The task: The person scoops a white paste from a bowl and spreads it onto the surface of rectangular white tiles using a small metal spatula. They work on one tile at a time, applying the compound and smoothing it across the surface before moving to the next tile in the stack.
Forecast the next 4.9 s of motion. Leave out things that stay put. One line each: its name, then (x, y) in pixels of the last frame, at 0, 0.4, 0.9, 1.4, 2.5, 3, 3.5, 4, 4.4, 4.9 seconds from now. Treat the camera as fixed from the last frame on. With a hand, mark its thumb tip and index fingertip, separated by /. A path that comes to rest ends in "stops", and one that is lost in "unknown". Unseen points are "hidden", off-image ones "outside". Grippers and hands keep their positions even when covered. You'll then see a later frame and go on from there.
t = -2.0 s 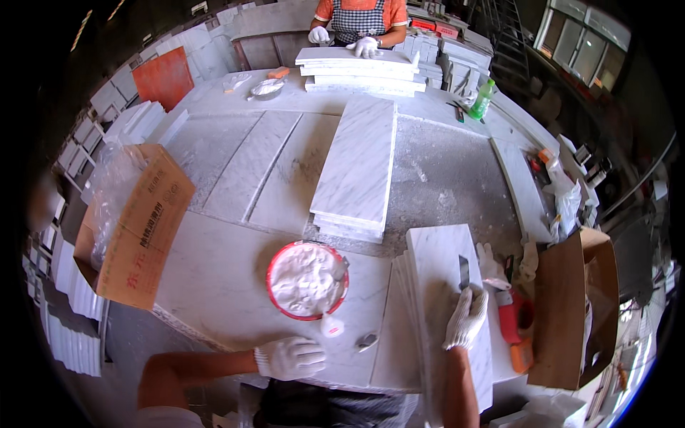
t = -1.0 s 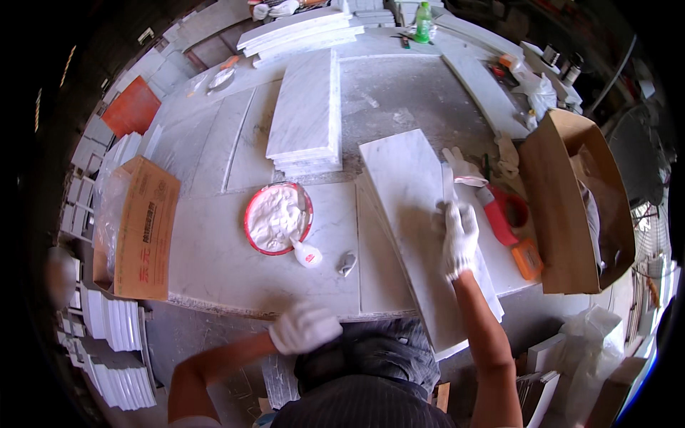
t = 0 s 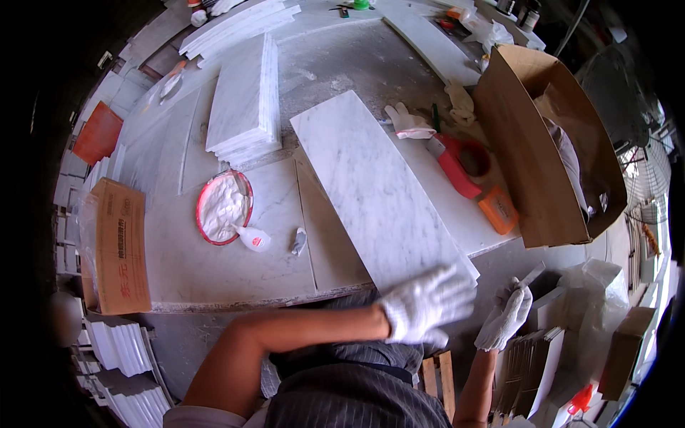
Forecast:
small metal spatula: (530, 278) (501, 301) (512, 287) (479, 291) (482, 254) (460, 243) (433, 251) (447, 254) (425, 242) (393, 240)
white marble tile: (380, 195) (380, 195) (380, 195) (380, 195) (380, 195) (380, 195) (382, 207) (376, 210) (293, 172) (227, 84)
left hand: (443, 338)/(468, 301) (399, 363)/(415, 349) (371, 336)/(369, 330) (375, 332)/(374, 323) (450, 235)/(453, 198) (375, 322)/(378, 311) (371, 283)/(374, 281) (351, 270)/(355, 270) (245, 207)/(261, 197) (199, 102)/(210, 102)
right hand: (521, 293)/(515, 287) (501, 315)/(495, 313) (502, 300)/(498, 293) (503, 283)/(499, 277) (495, 259)/(489, 251) (474, 261)/(473, 250) (451, 269)/(451, 267) (455, 271)/(450, 268) (433, 254)/(429, 255) (406, 248)/(404, 239)

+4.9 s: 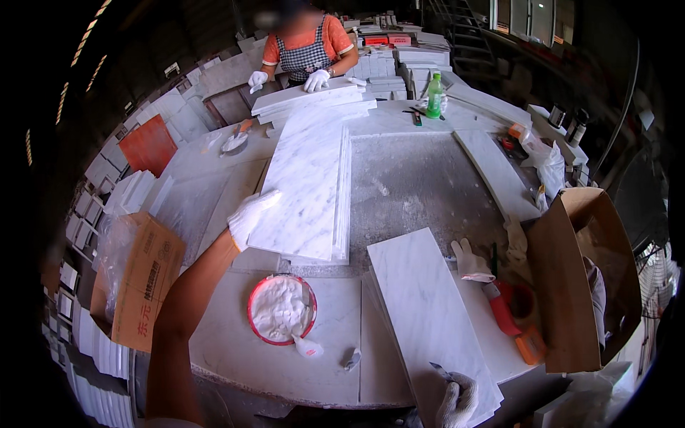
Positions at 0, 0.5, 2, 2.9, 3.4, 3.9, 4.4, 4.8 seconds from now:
small metal spatula: (441, 371) (440, 369) (543, 404) (506, 396) (496, 383) (516, 389) (534, 417) (534, 422)
left hand: (275, 196)/(285, 198) (284, 195)/(294, 199) (447, 294)/(443, 261) (436, 417)/(443, 398) (432, 300)/(425, 279) (467, 373)/(478, 344) (456, 424)/(472, 402) (444, 330)/(443, 306)
right hand: (451, 379)/(450, 371) (449, 375)/(450, 366) (532, 416)/(524, 410) (514, 402)/(507, 395) (497, 395)/(494, 389) (509, 401)/(507, 394) (523, 426)/(518, 418) outside/(517, 421)

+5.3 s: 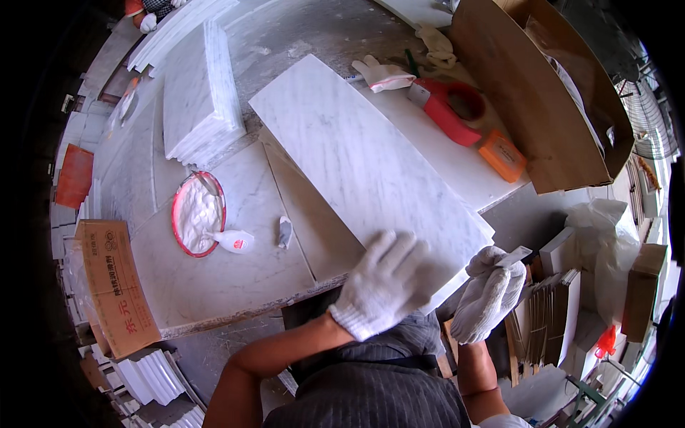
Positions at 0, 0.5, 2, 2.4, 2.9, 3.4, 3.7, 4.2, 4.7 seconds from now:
small metal spatula: (512, 258) (477, 257) (230, 199) (227, 200) (227, 209) (262, 187) (380, 147) (384, 124) (384, 117)
small white glue bottle: (237, 242) (237, 242) (236, 239) (238, 256) (238, 258) (240, 260) (264, 259) (316, 251) (318, 249)
left hand: (421, 293)/(425, 257) (389, 213)/(386, 187) (260, 240)/(236, 241) (265, 250)/(246, 254) (267, 252)/(246, 251) (264, 258)/(246, 257) (292, 258)/(275, 255) (340, 251)/(324, 243) (340, 250)/(327, 240)
right hand: (508, 271)/(497, 261) (473, 267)/(467, 259) (247, 196)/(245, 186) (232, 202)/(234, 197) (236, 204)/(238, 199) (285, 184)/(284, 176) (404, 153)/(403, 148) (406, 133)/(406, 129) (408, 131)/(414, 115)

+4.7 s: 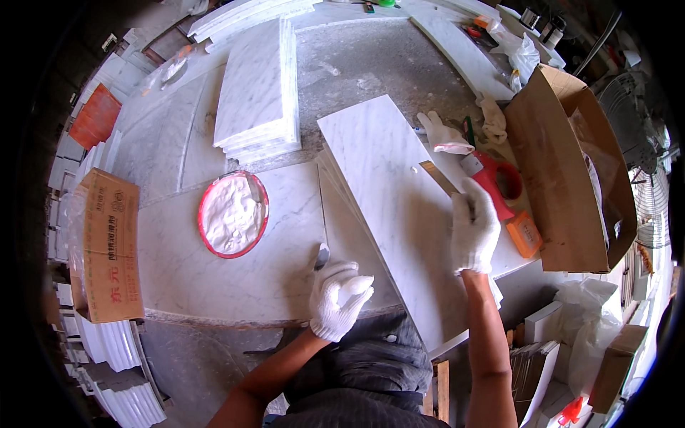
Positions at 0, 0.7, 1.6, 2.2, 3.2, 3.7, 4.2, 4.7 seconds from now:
small metal spatula: (441, 179) (441, 188) (418, 179) (421, 189) (429, 202) (440, 202) stops
small white glue bottle: (358, 285) (395, 242) (396, 242) (396, 243) (380, 171) (390, 161) stops
left hand: (368, 287)/(362, 277) (406, 242)/(401, 231) (408, 243)/(401, 229) (406, 242)/(403, 231) (370, 176)/(371, 151) (371, 164)/(380, 146) stops
right hand: (459, 197)/(466, 183) (449, 205)/(447, 186) (427, 197)/(424, 180) (429, 211)/(428, 193) (436, 225)/(437, 200) (441, 220)/(449, 196) stops

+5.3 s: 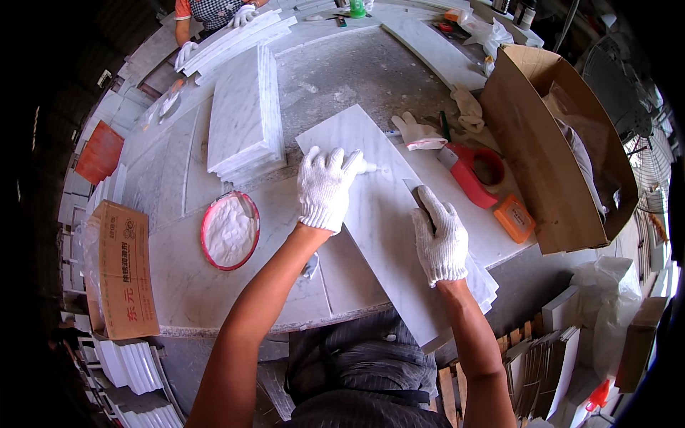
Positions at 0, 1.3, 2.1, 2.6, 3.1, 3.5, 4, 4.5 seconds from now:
small metal spatula: (417, 196) (427, 195) (426, 195) (445, 212) (442, 244) (397, 303) (457, 190) (389, 160)
small white glue bottle: (360, 166) (259, 270) stops
left hand: (345, 171)/(357, 153) (279, 274)/(259, 265) (269, 286)/(249, 280) (379, 214)/(365, 180) (395, 164)/(388, 131) (395, 186)/(390, 150) (419, 226)/(414, 185) (419, 287)/(424, 261)
right hand: (419, 214)/(424, 189) (429, 212)/(432, 188) (429, 211)/(432, 187) (446, 232)/(453, 207) (442, 268)/(447, 242) (417, 305)/(415, 290) (468, 220)/(466, 197) (409, 176)/(406, 159)

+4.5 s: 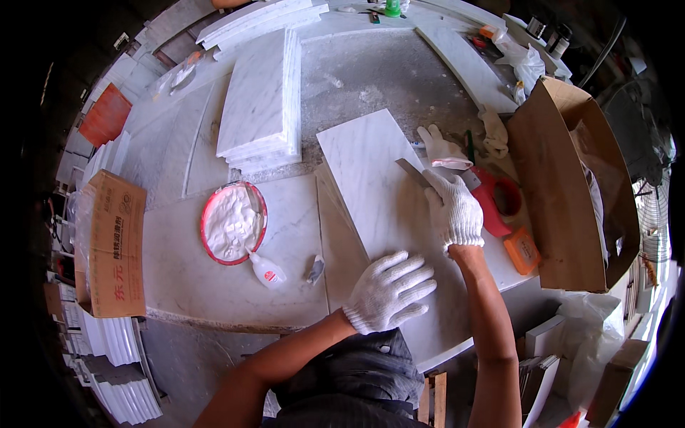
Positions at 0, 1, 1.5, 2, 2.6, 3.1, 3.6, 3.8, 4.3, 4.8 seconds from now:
small metal spatula: (413, 173) (406, 175) (416, 201) (482, 247) (479, 247) (414, 169) (419, 196) (442, 222) (548, 309) (548, 305)
left hand: (425, 307)/(434, 283) (423, 304)/(432, 284) (421, 302)/(430, 281) (402, 190)/(392, 158) (431, 231)/(418, 204) (412, 312)/(421, 288) (411, 309)/(423, 286) (413, 304)/(423, 281) (388, 155)/(372, 120) (436, 403)/(452, 382)
right hand: (431, 194)/(431, 176) (422, 194)/(418, 175) (434, 219)/(428, 198) (481, 276)/(489, 253) (479, 279)/(485, 257) (430, 189)/(430, 170) (424, 208)/(421, 193) (457, 246)/(455, 224) (536, 327)/(534, 315) (534, 318)/(536, 305)

